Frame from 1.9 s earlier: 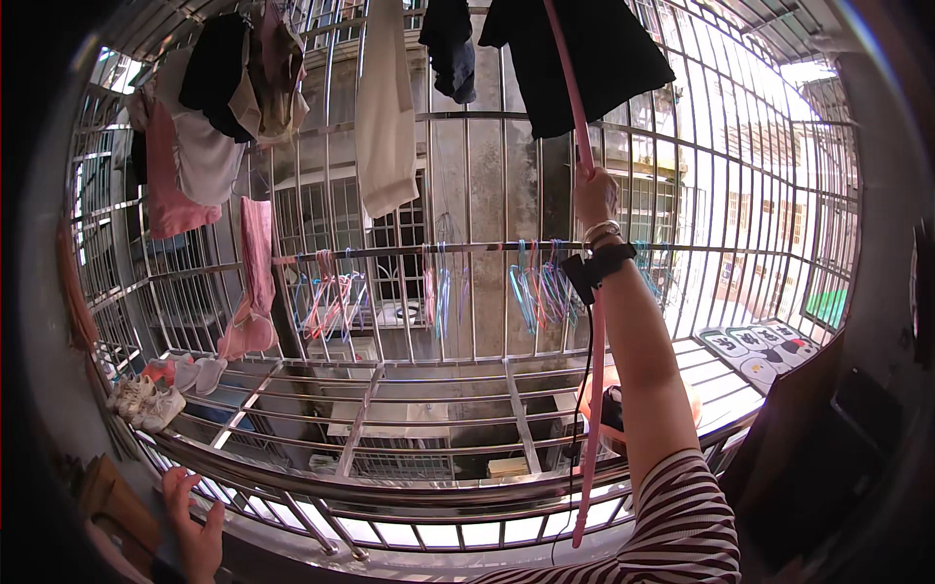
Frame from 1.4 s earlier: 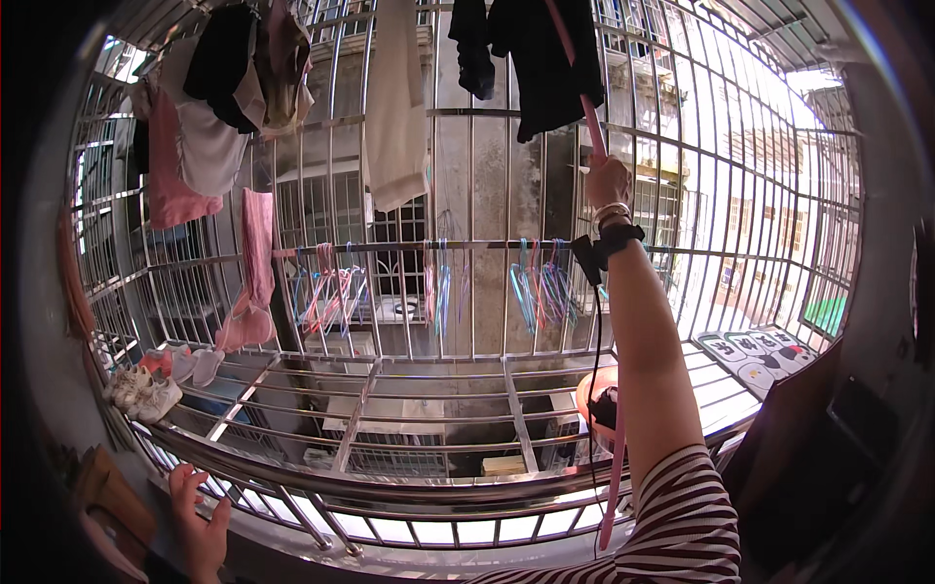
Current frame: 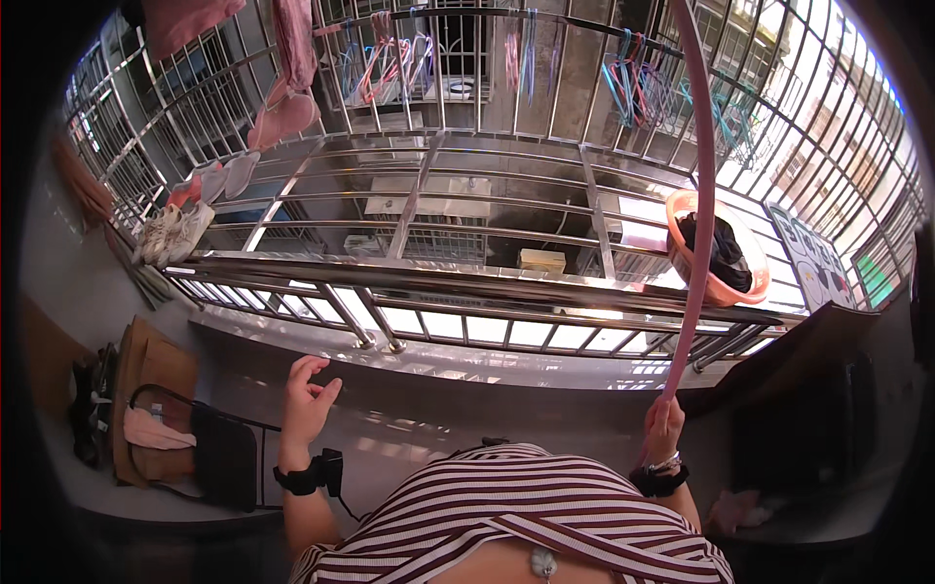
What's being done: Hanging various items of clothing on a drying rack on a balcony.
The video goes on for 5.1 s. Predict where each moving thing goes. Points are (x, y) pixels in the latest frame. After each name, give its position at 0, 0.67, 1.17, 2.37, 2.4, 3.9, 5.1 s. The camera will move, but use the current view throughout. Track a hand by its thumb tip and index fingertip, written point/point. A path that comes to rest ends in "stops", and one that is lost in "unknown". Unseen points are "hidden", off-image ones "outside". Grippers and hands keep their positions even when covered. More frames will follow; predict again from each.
long pink clothes pole: (706, 190) (537, 293) (500, 214) (473, 197) (535, 285) stops
blue clothes hanger: hidden hidden (349, 67) (348, 61) (353, 59) (304, 77) (762, 494)
left hand: (338, 384)/(328, 364) (309, 411)/(302, 398) (310, 399)/(300, 390) (345, 86)/(336, 89) (346, 86)/(337, 88) (259, 132)/(266, 134) (712, 264)/(722, 234)
right hand: (666, 397)/(655, 411) (536, 301)/(549, 303) (479, 207)/(491, 213) (555, 270)/(569, 255) (556, 277)/(570, 263) (526, 302)/(532, 292) (757, 527)/(740, 527)

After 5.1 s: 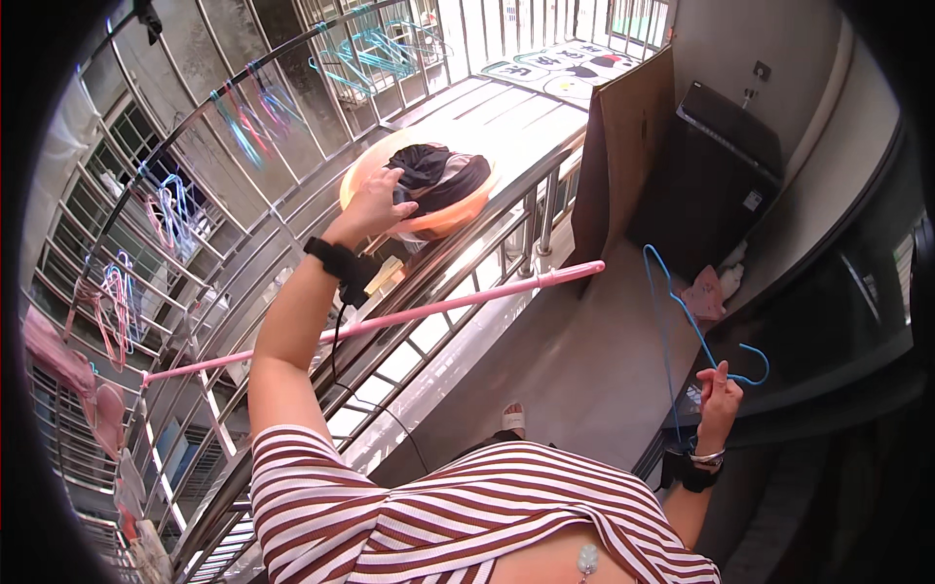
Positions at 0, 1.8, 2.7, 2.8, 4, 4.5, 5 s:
blue clothes hanger: (690, 336) (650, 167) (333, 569) outside outside (412, 570) (390, 555)
black trousers with a pale side stripe: (427, 169) hidden (428, 551) (436, 553) (471, 576) (481, 575) outside
right hand: (719, 364)/(700, 376) (717, 214)/(697, 205) (398, 568)/(375, 567) (420, 577)/(399, 579) (439, 576)/(418, 569) (427, 536)/(420, 536) (387, 531)/(369, 540)

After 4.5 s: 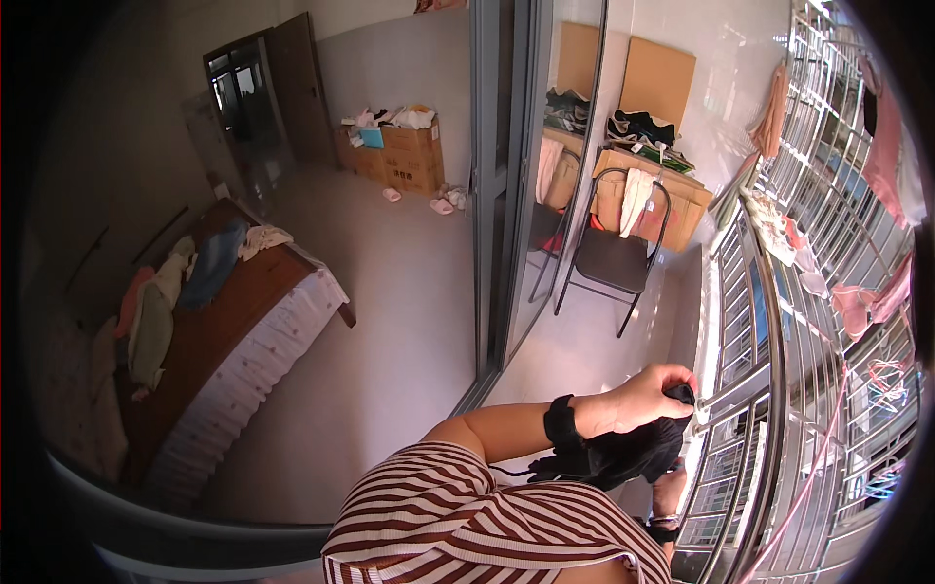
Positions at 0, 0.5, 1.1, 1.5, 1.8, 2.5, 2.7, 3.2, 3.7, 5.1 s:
long pink clothes pole: (806, 489) (806, 489) (806, 489) (806, 489) (806, 489) (806, 489) (806, 489) (806, 489) hidden (748, 447)
blue clothes hanger: (716, 462) (732, 467) (797, 432) (757, 427) (739, 461) (718, 397) (695, 399) (728, 387) (775, 368) (781, 323)
black trousers with a pale side stripe: (621, 450) (612, 439) (680, 410) (660, 434) (645, 426) (667, 408) (644, 407) (678, 437) (705, 429) (712, 428)
left hand: (688, 415)/(695, 396) (601, 369)/(614, 361) (619, 291)/(632, 287) (608, 342)/(621, 341) (644, 358)/(640, 360) (711, 337)/(707, 340) (680, 283)/(680, 287) (675, 347)/(666, 343) (715, 322)/(713, 317) (728, 289)/(721, 285)
right hand: (659, 461)/(662, 459) (724, 476)/(736, 463) (778, 451)/(784, 444) (749, 454)/(753, 450) (724, 477)/(735, 467) (767, 469)/(753, 454) (727, 451)/(710, 457) (745, 383)/(740, 398) (830, 432)/(842, 416) (578, 579)/(581, 579)

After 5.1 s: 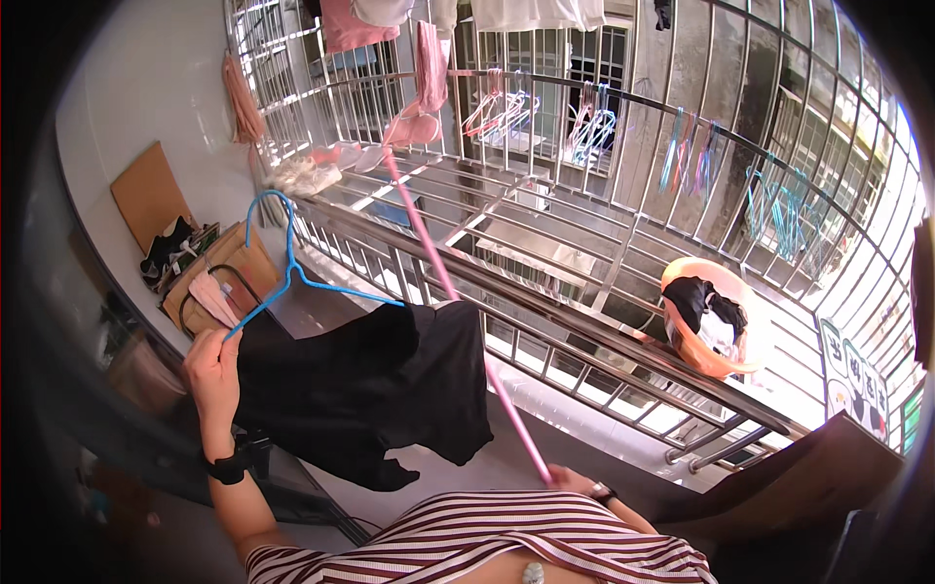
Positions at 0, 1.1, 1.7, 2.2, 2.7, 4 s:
long pink clothes pole: (456, 299) (453, 219) (477, 261) (615, 306) (668, 291) (700, 277)
blue clothes hanger: (295, 277) (294, 60) (284, 85) (249, 227) (267, 293) (395, 288)
black trousers with a pale side stripe: (365, 391) (362, 259) (364, 279) (318, 364) (359, 380) (436, 341)
left hand: (234, 336)/(230, 340) (223, 131)/(216, 152) (211, 152)/(201, 171) (179, 277)/(180, 275) (215, 324)/(211, 317) (339, 301)/(330, 299)
right hand: (543, 487)/(545, 482) (555, 484)/(564, 492) (562, 484)/(565, 490) (652, 375)/(659, 378) (667, 294)/(678, 296) (712, 287)/(717, 285)

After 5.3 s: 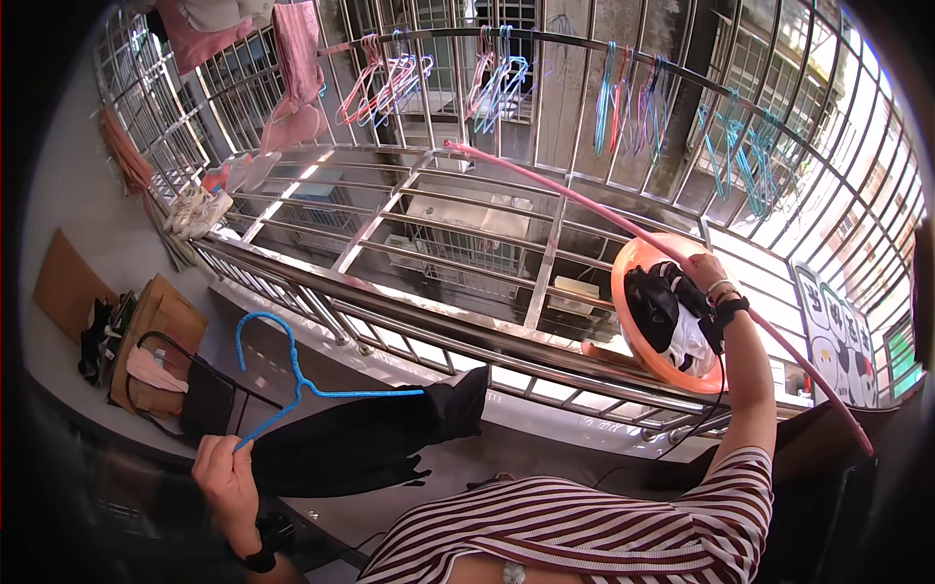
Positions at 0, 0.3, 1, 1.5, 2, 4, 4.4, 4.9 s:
long pink clothes pole: (679, 258) (688, 267) (662, 245) stops
blue clothes hanger: (304, 391) (323, 400) (325, 430) (473, 292) (550, 128) (560, 94) stops
black trousers with a pale side stripe: (358, 442) (357, 453) (317, 479) (280, 466) (216, 432) hidden hidden hidden
coral-red clothes hanger: hidden hidden hidden hidden hidden (620, 95) (619, 87) (623, 75)
left hand: (245, 442)/(237, 445) (253, 445)/(243, 447) (232, 450)/(219, 434) (196, 426)/(199, 418) (151, 421)/(160, 416) (191, 323)/(184, 313) (182, 341)/(189, 340) (187, 357)/(195, 349)
right hand: (683, 263)/(689, 266) (703, 281)/(712, 262) (325, 471)/(329, 459) (427, 261)/(396, 259) (577, 95)/(572, 102) (616, 116)/(623, 122) (620, 106)/(621, 109) (623, 95)/(627, 99)

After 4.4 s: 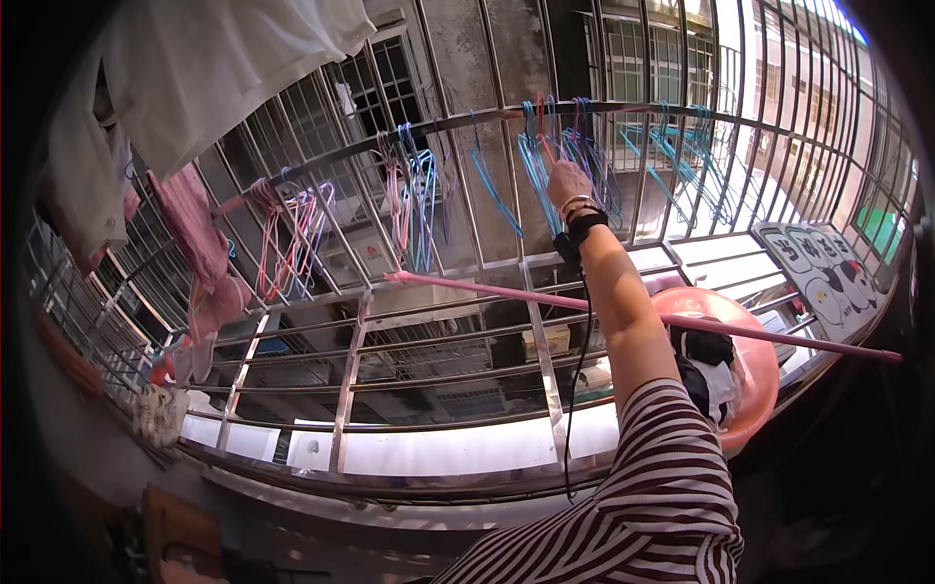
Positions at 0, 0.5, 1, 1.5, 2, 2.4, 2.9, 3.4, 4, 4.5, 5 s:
long pink clothes pole: (653, 318) (653, 318) (653, 318) (653, 318) (653, 318) (653, 318) (653, 318) (653, 318) (653, 318) (703, 312) (723, 317)
coral-red clothes hanger: (548, 153) (550, 139) (610, 209) (594, 515) outside outside outside outside outside outside outside
right hand: (557, 176)/(558, 176) (559, 163)/(563, 165) (640, 255)/(643, 255) (620, 516)/(613, 497) outside outside outside outside outside/(544, 582) (689, 312)/(699, 299) (720, 326)/(731, 322)

